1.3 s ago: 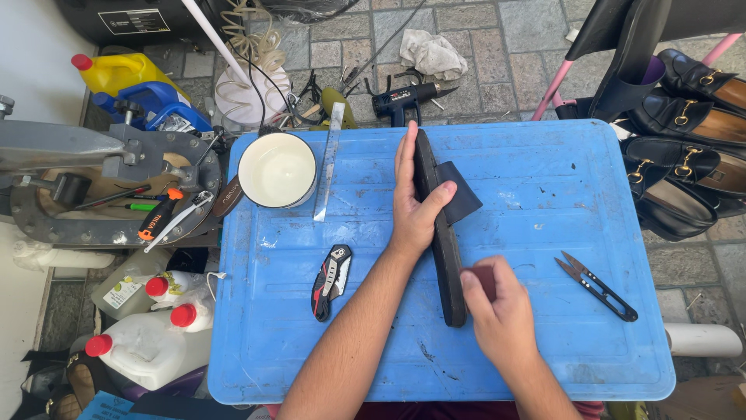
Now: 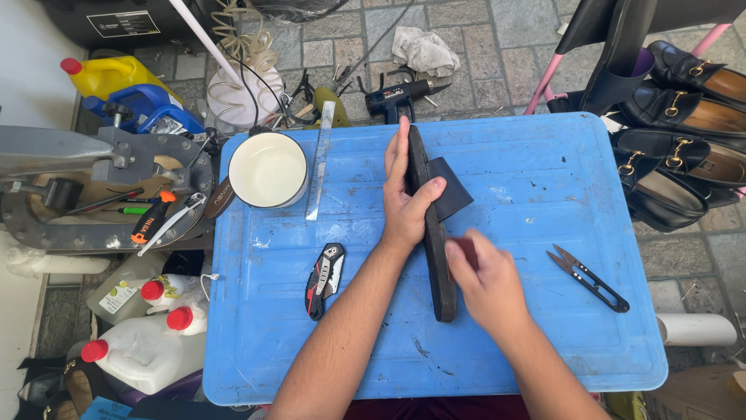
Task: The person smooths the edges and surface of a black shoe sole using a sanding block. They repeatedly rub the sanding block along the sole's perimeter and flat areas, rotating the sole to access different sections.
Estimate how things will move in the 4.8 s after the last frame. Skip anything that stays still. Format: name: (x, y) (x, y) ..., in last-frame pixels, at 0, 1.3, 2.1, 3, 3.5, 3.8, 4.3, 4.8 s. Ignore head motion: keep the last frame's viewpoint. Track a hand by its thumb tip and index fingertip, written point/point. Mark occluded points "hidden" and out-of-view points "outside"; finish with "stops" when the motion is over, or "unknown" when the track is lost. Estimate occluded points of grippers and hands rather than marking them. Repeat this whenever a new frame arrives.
small reddish-brown sanding block: (465, 252) (473, 271) (476, 281) (478, 280) (482, 285) (471, 237) (475, 271) (474, 293)
left hand: (441, 183)/(403, 121) (449, 182)/(408, 122) (451, 182)/(410, 119) (453, 182)/(419, 120) (452, 181)/(415, 119) (452, 182)/(416, 120) (449, 184)/(410, 122) (443, 186)/(408, 124)
right hand: (451, 249)/(455, 259) (461, 265)/(466, 287) (461, 275)/(469, 294) (467, 270)/(469, 290) (468, 274)/(472, 295) (460, 233)/(459, 250) (462, 264)/(464, 282) (461, 280)/(463, 297)

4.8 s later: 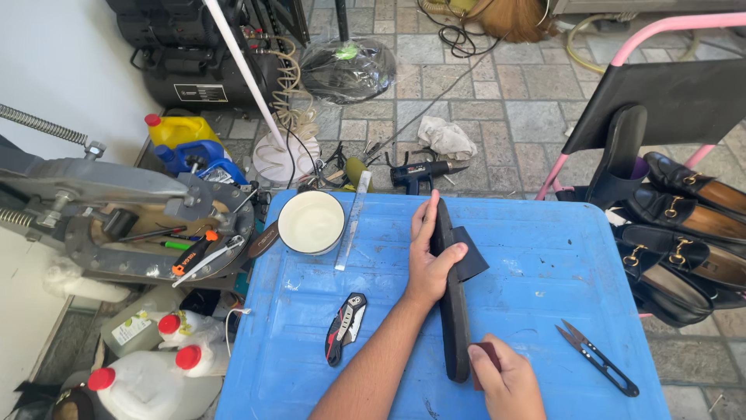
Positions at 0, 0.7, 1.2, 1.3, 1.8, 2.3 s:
black slide sandal: (452, 286) (419, 279) (425, 288) (429, 281) (437, 273) (441, 289)
small reddish-brown sanding block: (485, 357) (502, 287) (485, 275) (489, 278) (501, 282) (484, 301)
left hand: (460, 249)/(432, 195) (372, 230)/(408, 203) (380, 223)/(405, 202) (400, 223)/(396, 197) (440, 238)/(398, 190) (442, 252)/(398, 205)
right hand: (472, 342)/(474, 360) (511, 277)/(498, 273) (497, 281)/(484, 268) (506, 282)/(490, 270) (502, 282)/(512, 256) (489, 299)/(487, 291)

